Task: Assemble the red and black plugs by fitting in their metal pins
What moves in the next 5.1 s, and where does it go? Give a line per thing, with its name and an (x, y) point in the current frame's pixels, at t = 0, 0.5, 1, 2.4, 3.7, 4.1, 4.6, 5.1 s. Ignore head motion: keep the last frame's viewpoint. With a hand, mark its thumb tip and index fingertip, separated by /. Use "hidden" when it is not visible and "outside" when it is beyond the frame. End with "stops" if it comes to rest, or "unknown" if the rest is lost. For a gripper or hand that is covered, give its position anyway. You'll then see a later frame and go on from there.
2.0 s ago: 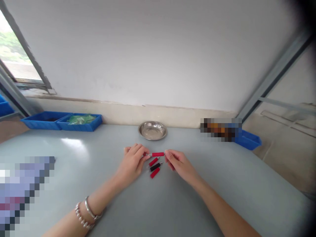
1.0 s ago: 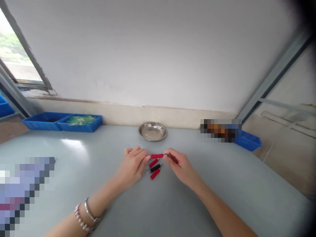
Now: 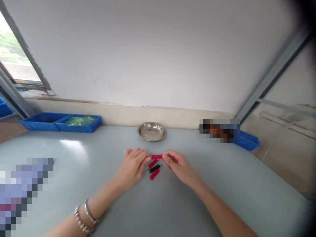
red plug with clear barrel: (157, 157) (157, 156) (157, 156) (142, 147) (157, 177) (155, 171) stops
left hand: (149, 158)/(148, 165) (149, 158)/(148, 165) (149, 158)/(149, 164) (137, 149)/(136, 153) (151, 184)/(147, 186) (153, 173)/(148, 174) (141, 160)/(140, 160) (141, 155)/(141, 158)
right hand: (164, 155)/(168, 166) (164, 154)/(168, 165) (164, 155)/(165, 161) (170, 156)/(172, 163) (166, 161)/(168, 161) (159, 174)/(161, 171) (157, 176)/(162, 178) (156, 171)/(163, 177)

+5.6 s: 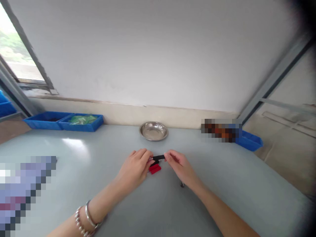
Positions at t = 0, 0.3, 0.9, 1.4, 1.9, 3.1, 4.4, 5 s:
black plug with clear barrel: (159, 157) (161, 156) (161, 156) (159, 155) (159, 155) (157, 154) (156, 173) (156, 172)
small silver metal tip: hidden hidden hidden hidden hidden (170, 154) (185, 158) (183, 158)
left hand: (152, 160)/(152, 162) (153, 159)/(151, 164) (152, 157)/(149, 168) (152, 157)/(148, 166) (152, 157)/(149, 165) (152, 151)/(144, 171) (151, 177)/(143, 183) (152, 177)/(144, 184)
right hand: (166, 153)/(170, 164) (167, 152)/(171, 163) (168, 153)/(168, 160) (168, 152)/(171, 162) (168, 153)/(169, 161) (169, 154)/(169, 155) (182, 160)/(184, 161) (181, 186)/(180, 182)

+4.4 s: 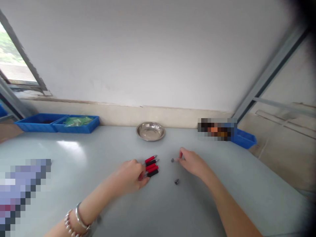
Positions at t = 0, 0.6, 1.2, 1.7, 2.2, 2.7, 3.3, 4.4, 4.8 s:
red plug with clear barrel: (150, 159) (150, 159) (150, 159) (150, 159) (150, 158) (148, 154) (151, 153) stops
small silver metal tip: (177, 182) (176, 181) (177, 157) (178, 159) hidden hidden (178, 165) (178, 161) (178, 160)
left hand: (147, 178)/(140, 183) (149, 178)/(141, 184) (149, 173)/(141, 178) (143, 159)/(143, 161) (143, 160)/(142, 162) (142, 157)/(142, 160) (143, 156)/(144, 158) stops
right hand: (178, 160)/(180, 160) (178, 185)/(176, 181) (176, 158)/(176, 159) (179, 161)/(178, 162) (175, 163)/(176, 163) (179, 162)/(177, 163) (180, 161)/(182, 163) (181, 165)/(180, 164) (181, 163)/(178, 163)

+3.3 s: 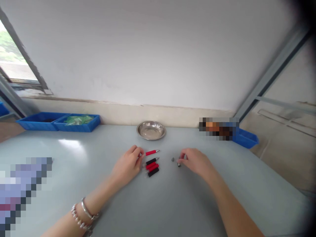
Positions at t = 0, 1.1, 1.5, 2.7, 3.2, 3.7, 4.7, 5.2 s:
red plug with clear barrel: (151, 152) (152, 153) (153, 152) (154, 152) (154, 153) (158, 156) stops
small silver metal tip: (158, 151) (159, 151) (160, 151) (161, 151) (161, 152) (165, 157) hidden hidden
left hand: (143, 155)/(144, 157) (144, 155)/(145, 157) (145, 155)/(145, 156) (145, 155)/(146, 156) (146, 155)/(147, 156) (148, 158)/(150, 159) (149, 158)/(148, 165) (150, 157)/(143, 168)
right hand: (180, 161)/(183, 162) (182, 165)/(180, 163) (182, 163)/(178, 162) (173, 159)/(171, 158) (175, 156)/(174, 152) (165, 152)/(168, 163) (164, 155)/(167, 165) (163, 157)/(165, 166)

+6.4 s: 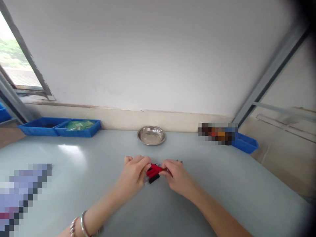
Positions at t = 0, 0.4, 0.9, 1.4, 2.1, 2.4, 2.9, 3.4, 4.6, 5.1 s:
red plug with clear barrel: (157, 168) (156, 168) (154, 162) (155, 163) (161, 181) (159, 184) (161, 183) (161, 181) (156, 178) (157, 177)
black plug with clear barrel: (153, 168) (153, 168) (153, 168) (153, 168) (153, 168) (153, 168) (153, 168) (153, 168) (149, 155) (153, 159)
left hand: (149, 164)/(149, 172) (149, 163)/(147, 175) (149, 159)/(143, 172) (150, 160)/(145, 172) (157, 177)/(154, 183) (153, 185)/(151, 188) (156, 189)/(155, 184) (155, 187)/(155, 184) (143, 157)/(143, 158) (147, 161)/(148, 162)
right hand: (161, 170)/(164, 175) (162, 169)/(162, 175) (163, 162)/(165, 172) (162, 163)/(162, 170) (169, 161)/(169, 161) (170, 166)/(169, 166) (171, 169)/(173, 170) (171, 166)/(178, 171) (156, 181)/(157, 178) (158, 180)/(162, 178)

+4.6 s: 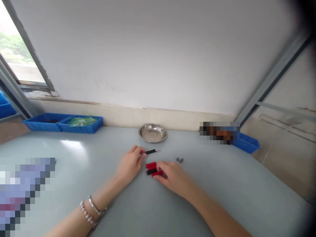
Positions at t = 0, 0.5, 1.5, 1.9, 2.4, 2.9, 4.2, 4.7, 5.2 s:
black plug with clear barrel: (151, 151) (155, 156) (160, 158) stops
left hand: (144, 154)/(145, 155) (148, 157)/(149, 159) (151, 161)/(153, 161) (152, 161)/(151, 168) (151, 159)/(148, 169) (151, 157)/(148, 169) (151, 159)/(149, 168) (152, 160)/(149, 169) (152, 156)/(147, 171)
right hand: (157, 177)/(158, 174) (159, 176)/(163, 174) (165, 154)/(170, 167) (166, 154)/(173, 167) (165, 156)/(170, 166) (167, 155)/(171, 168) (167, 156)/(170, 166) (167, 155)/(171, 167) (166, 157)/(164, 161)

